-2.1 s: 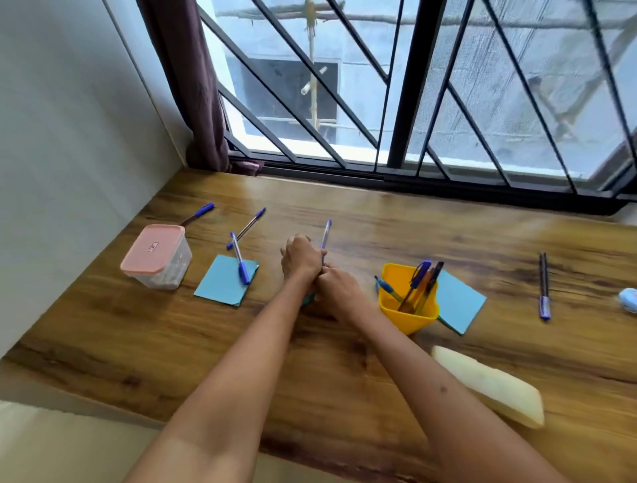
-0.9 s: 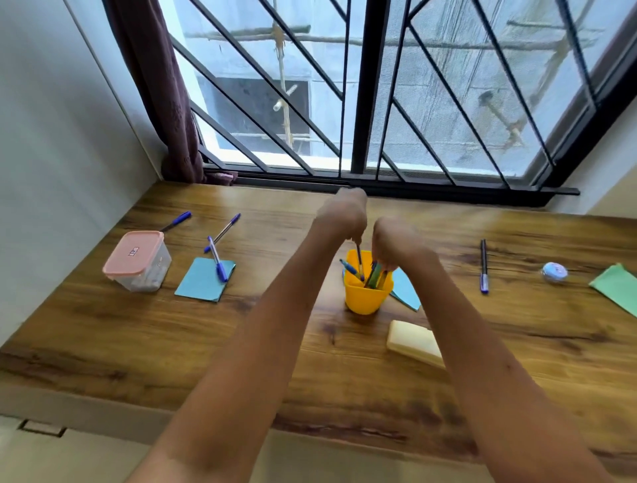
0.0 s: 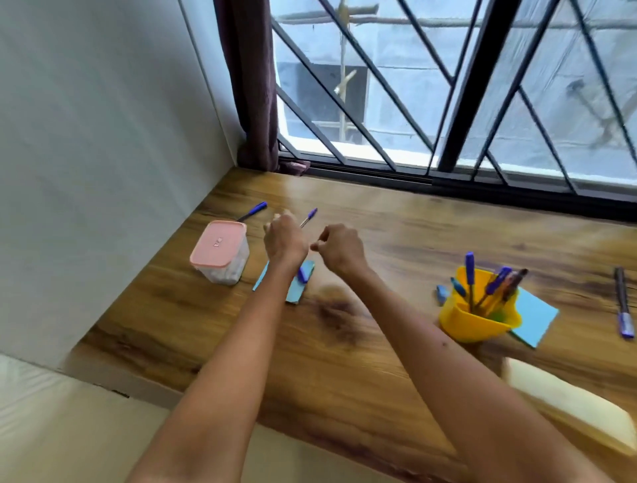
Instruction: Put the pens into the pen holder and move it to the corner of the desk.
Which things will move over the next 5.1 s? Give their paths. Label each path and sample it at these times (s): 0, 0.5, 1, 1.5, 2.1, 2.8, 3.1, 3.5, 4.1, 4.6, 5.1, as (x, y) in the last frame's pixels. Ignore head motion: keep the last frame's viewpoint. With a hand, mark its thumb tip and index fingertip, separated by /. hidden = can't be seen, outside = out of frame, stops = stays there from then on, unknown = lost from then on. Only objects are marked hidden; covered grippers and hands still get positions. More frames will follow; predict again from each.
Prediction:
clear blue ballpoint pen: (304, 222) (304, 225) (318, 211) (448, 204) (483, 285) hidden hidden hidden hidden hidden hidden
white and blue ballpoint pen: (301, 272) (300, 252) (338, 226) (495, 225) (514, 295) hidden hidden hidden hidden hidden hidden
dark pen with blue cap: (252, 211) (252, 211) (252, 211) (252, 211) (252, 211) (252, 211) (293, 202) (355, 187) (513, 265) (485, 284) (485, 284)
black pen with purple cap: (623, 302) (623, 302) (623, 302) (623, 302) (623, 302) (623, 302) (623, 302) (623, 302) (626, 297) (628, 292) (573, 257)
left hand: (290, 226)/(290, 220) (290, 234)/(288, 234) (317, 229)/(319, 231) (453, 240)/(461, 236) (491, 264)/(482, 262) (262, 206)/(255, 194) (270, 214)/(263, 205) (343, 194)/(344, 191) (514, 268)/(523, 243) (507, 239)/(498, 241) (507, 222)/(506, 219)
right hand: (314, 243)/(318, 244) (304, 249)/(306, 256) (337, 222)/(337, 225) (507, 180)/(499, 195) (526, 233)/(518, 242) (325, 260)/(321, 260) (334, 258)/(331, 258) (388, 240)/(380, 238) (615, 279)/(610, 270) (634, 310)/outside (574, 282)/(577, 269)

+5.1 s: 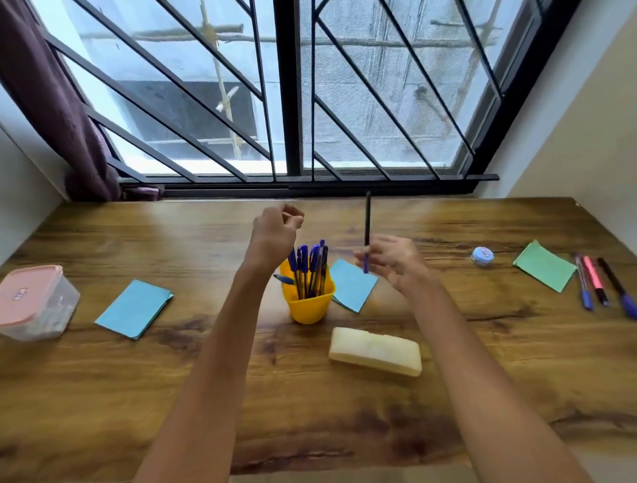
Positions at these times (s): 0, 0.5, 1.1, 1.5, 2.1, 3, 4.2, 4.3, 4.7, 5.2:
black pen with purple cap: (367, 232) (322, 265) (327, 258) hidden hidden hidden hidden hidden hidden hidden
clear pen with blue cap: (582, 282) (582, 282) (582, 282) (582, 282) (574, 266) (363, 185) (296, 285) stops
pink pen and black pen pair: (605, 284) (605, 284) (605, 284) (605, 284) (600, 287) (384, 206) (298, 272) stops
yellow pen holder: (308, 294) (308, 294) (308, 294) (308, 294) (308, 294) (308, 294) (308, 294) (308, 294) (312, 299) (328, 290)
left hand: (298, 215)/(301, 212) (309, 199)/(309, 196) (571, 241)/(572, 237) (595, 275)/(587, 278) (572, 271)/(575, 278) (359, 209)/(356, 197) (297, 265)/(266, 251) (289, 275)/(270, 267) (307, 296)/(308, 291) (310, 307)/(316, 268)
right hand: (368, 252)/(370, 241) (314, 273)/(316, 263) (585, 272)/(579, 272) outside/(635, 289) (591, 274)/(598, 275) (376, 204)/(384, 197) (338, 214)/(335, 224) (361, 221)/(346, 232) (341, 293)/(329, 283) (339, 315)/(338, 265)

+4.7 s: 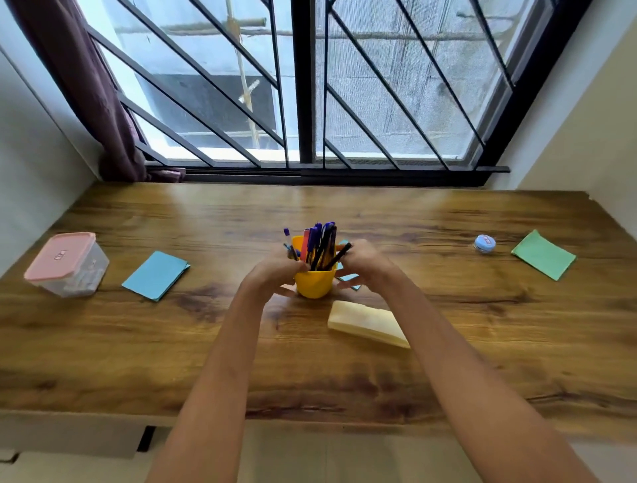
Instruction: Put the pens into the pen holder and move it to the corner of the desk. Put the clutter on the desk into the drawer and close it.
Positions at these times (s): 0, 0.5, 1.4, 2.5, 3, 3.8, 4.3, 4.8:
yellow pen holder: (315, 274) (329, 265) outside outside outside outside hidden hidden
left hand: (309, 267)/(310, 263) (312, 279)/(319, 244) (608, 318)/(633, 288) outside outside (554, 285)/(550, 272) (337, 266)/(330, 254) (186, 304)/(180, 293)
right hand: (341, 267)/(331, 259) (338, 286)/(339, 241) outside outside outside (572, 293)/(582, 295) (346, 266)/(360, 260) (198, 302)/(218, 286)

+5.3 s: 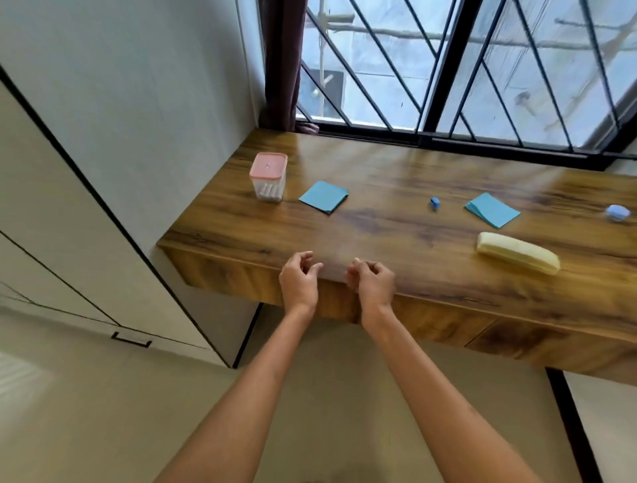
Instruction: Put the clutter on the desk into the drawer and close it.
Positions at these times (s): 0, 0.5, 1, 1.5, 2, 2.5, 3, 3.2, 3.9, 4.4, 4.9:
wooden desk drawer: (333, 302) (333, 302) (336, 302) (347, 324) (331, 337) (329, 362) (327, 364) (332, 364) stops
clear container with pink lid: (269, 175) (269, 175) (269, 175) (269, 175) (269, 175) (269, 175) (269, 175) (269, 175) (269, 175) (270, 174) (255, 186)
left hand: (321, 262)/(313, 252) (291, 271)/(275, 264) (274, 275)/(248, 281) (266, 282)/(206, 296) (275, 361)/(271, 355) (259, 425)/(251, 404) (247, 438)/(242, 428) (240, 405)/(235, 375) (246, 204)/(237, 191) (251, 165)/(254, 169) (235, 176)/(239, 181)
right hand: (355, 261)/(351, 265) (346, 291)/(339, 299) (363, 304)/(343, 302) (359, 341)/(338, 337) (322, 382)/(352, 367) (300, 442)/(299, 430) (292, 464)/(295, 457) (271, 431)/(292, 390) (262, 197)/(281, 192) (278, 168)/(282, 176) (265, 191)/(268, 190)

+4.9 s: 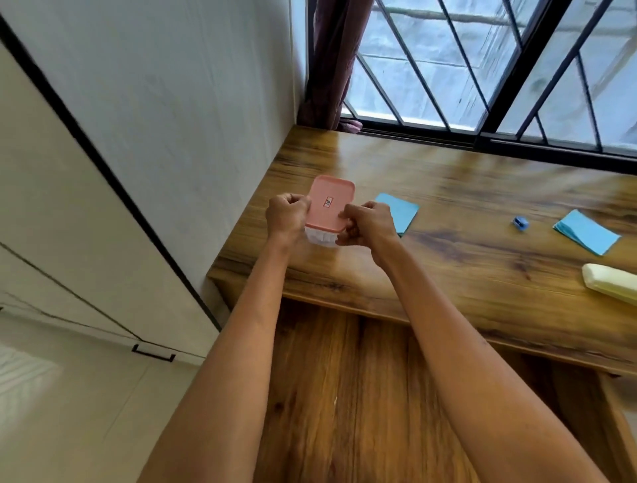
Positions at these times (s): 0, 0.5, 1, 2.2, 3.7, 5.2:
clear container with pink lid: (328, 209) (279, 402) (266, 442) (269, 435) stops
pale yellow pencil case: (612, 284) (612, 284) hidden outside (444, 276) (275, 351)
small blue sharpener: (521, 222) (521, 222) (521, 222) (521, 222) (514, 242) (317, 361)
left hand: (305, 196)/(310, 203) (253, 397)/(253, 398) (242, 416)/(238, 405) (607, 295)/(601, 264) (467, 285)/(442, 246) (271, 344)/(269, 328)
right hand: (343, 216)/(348, 216) (299, 417)/(306, 415) (278, 458)/(283, 457) (622, 296)/(634, 268) (510, 238)/(496, 236) (317, 361)/(312, 347)

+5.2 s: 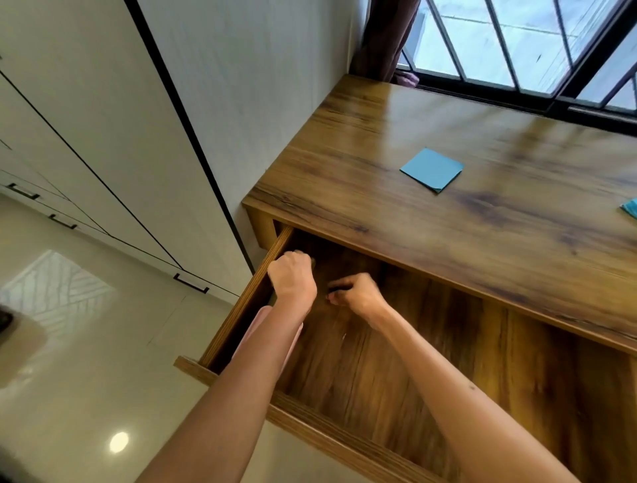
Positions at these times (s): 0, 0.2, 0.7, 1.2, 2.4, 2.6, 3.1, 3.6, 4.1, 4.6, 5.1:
small blue sharpener: (331, 292) (319, 301) (304, 314) (350, 330) hidden hidden hidden hidden hidden hidden hidden
small round blue tin: outside outside outside outside hidden hidden outside outside (484, 309) (384, 299) (318, 293)
blue glue stick with yellow cap: hidden hidden hidden hidden outside outside outside outside (498, 287) (357, 295) (324, 280)
left hand: (291, 273)/(292, 260) (291, 271)/(294, 264) (303, 251)/(303, 249) (568, 233)/(569, 236) outside outside outside outside (449, 312)/(449, 289) (328, 318)/(328, 307) (314, 309)/(316, 290)
right hand: (331, 296)/(329, 285) (317, 308)/(317, 295) (313, 314)/(307, 305) (585, 262)/(573, 276) outside outside outside outside (485, 273)/(492, 263) (356, 281)/(362, 275) (319, 279)/(325, 267)

